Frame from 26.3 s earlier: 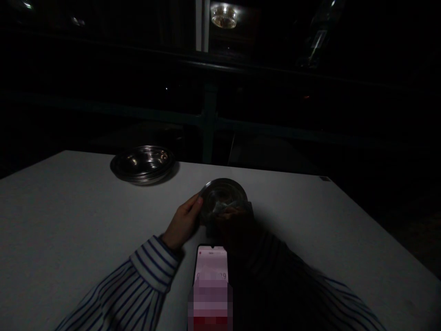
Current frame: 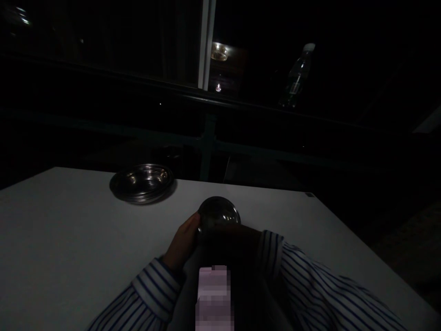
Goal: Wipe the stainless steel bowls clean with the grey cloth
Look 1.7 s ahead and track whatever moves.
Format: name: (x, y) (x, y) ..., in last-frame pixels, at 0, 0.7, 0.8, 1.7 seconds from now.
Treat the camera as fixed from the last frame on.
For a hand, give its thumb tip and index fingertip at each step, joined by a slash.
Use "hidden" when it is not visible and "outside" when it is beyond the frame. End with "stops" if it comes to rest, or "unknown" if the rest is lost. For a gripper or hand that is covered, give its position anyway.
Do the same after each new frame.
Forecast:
small stainless steel bowl: (218, 219) (219, 228) stops
grey cloth: (220, 227) (230, 210) (228, 211) (218, 201)
left hand: (203, 213)/(209, 208) (203, 209)/(198, 206) (214, 203)/(207, 198) (213, 189)/(219, 196)
right hand: (209, 229)/(205, 232) (241, 202)/(229, 202) (240, 204)/(228, 205) (228, 216)/(219, 198)

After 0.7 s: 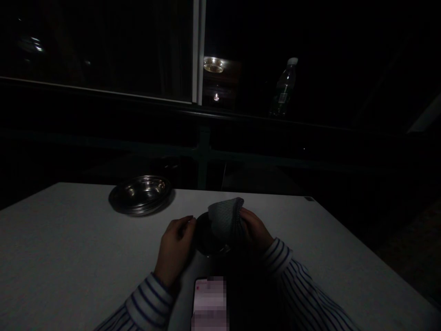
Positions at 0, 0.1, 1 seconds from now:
grey cloth: (226, 219) (224, 221) (212, 211)
left hand: (198, 219)/(195, 217) (209, 213)/(203, 207) (208, 199)/(214, 205)
right hand: (236, 211)/(224, 211) (234, 212)/(224, 214) (223, 225)/(214, 208)

